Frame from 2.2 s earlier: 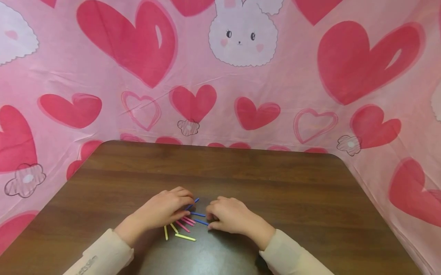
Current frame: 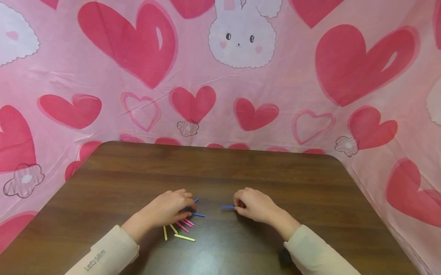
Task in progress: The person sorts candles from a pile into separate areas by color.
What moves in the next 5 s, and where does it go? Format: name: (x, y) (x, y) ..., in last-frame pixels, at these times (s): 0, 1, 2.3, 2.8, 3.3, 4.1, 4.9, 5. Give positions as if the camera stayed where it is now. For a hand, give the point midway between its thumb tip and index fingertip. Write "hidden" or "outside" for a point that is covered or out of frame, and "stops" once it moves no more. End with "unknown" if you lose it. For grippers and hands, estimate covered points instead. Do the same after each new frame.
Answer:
blue candle: (229, 207) (234, 190) stops
right hand: (237, 211) (239, 194) (236, 194) (237, 194) (240, 194) (233, 202) (224, 209) (223, 211)

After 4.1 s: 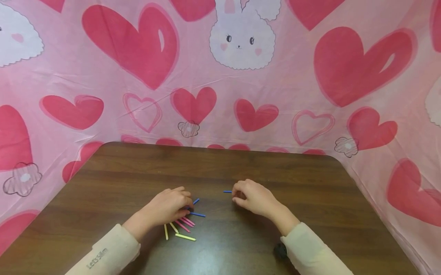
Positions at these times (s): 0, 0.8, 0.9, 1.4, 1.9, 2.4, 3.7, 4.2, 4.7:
blue candle: (197, 215) (197, 215) (197, 215) (197, 215) (198, 215) (197, 215) (197, 197) (205, 189) (212, 185)
left hand: (188, 214) (189, 214) (189, 215) (189, 216) (188, 217) (188, 217) (186, 199) (195, 191) (204, 188)
right hand: (234, 202) (225, 209) (224, 210) (218, 214) (212, 219) (207, 226) (202, 232) (201, 232) (199, 234)

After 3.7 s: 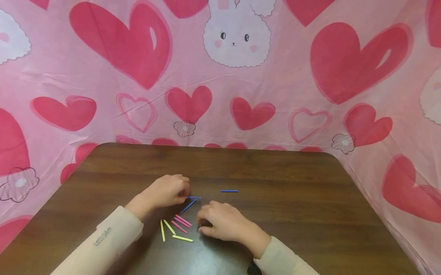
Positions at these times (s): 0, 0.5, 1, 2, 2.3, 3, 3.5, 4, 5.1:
blue candle: (194, 198) (202, 189) (209, 185) (225, 186) (228, 187) stops
left hand: (182, 200) (192, 192) (201, 188) (217, 188) (219, 189) (223, 190) (223, 189) (212, 185) (186, 186)
right hand: (199, 233) (198, 233) (196, 236) (194, 239) (194, 240) (193, 241) (193, 241) (193, 239) (196, 218)

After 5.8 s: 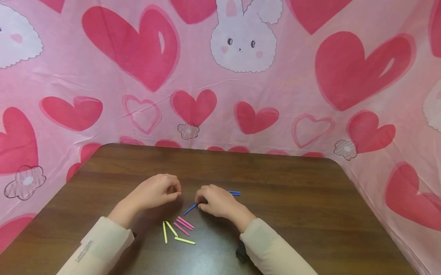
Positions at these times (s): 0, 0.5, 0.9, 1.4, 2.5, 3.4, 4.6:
blue candle: (191, 209) (190, 209) (191, 209) (189, 209) (200, 202) (216, 186) (232, 188)
left hand: (177, 197) (176, 206) (175, 211) (175, 215) (177, 218) stops
right hand: (197, 208) (195, 207) (196, 208) (197, 210) (208, 203) (223, 189) (239, 190)

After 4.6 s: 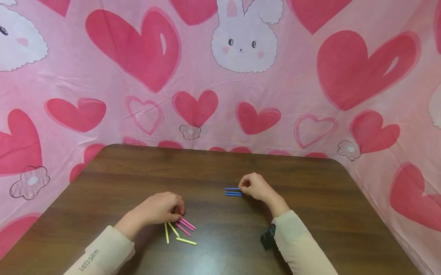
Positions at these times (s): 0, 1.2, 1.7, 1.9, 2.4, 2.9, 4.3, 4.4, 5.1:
pink candle: (189, 223) (188, 223) (188, 223) (188, 222) (187, 217) (185, 211) (199, 193) (201, 193) (204, 194)
left hand: (179, 220) (179, 220) (178, 221) (179, 220) (175, 218) (173, 212) (188, 195) (190, 195) (193, 195)
right hand: (241, 191) (240, 190) (230, 198) (226, 199) (216, 205) (207, 214) (191, 233) stops

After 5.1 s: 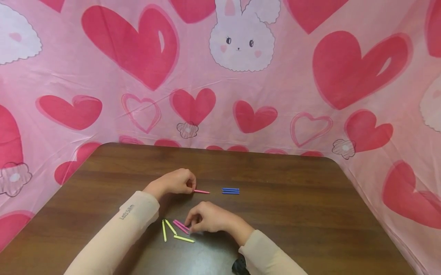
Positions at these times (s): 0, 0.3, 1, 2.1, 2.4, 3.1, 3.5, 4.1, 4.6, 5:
pink candle: (182, 225) (182, 225) (181, 225) (181, 225) (181, 224) (182, 221) (185, 220) (186, 214) (190, 206) (195, 202)
left hand: (191, 193) (191, 193) (187, 191) (164, 198) (163, 200) (163, 203) (164, 204) (165, 210) (168, 218) (171, 222)
right hand: (188, 232) (186, 233) (186, 232) (187, 230) (190, 228) (191, 224) (193, 222) (195, 216) (199, 210) (202, 204)

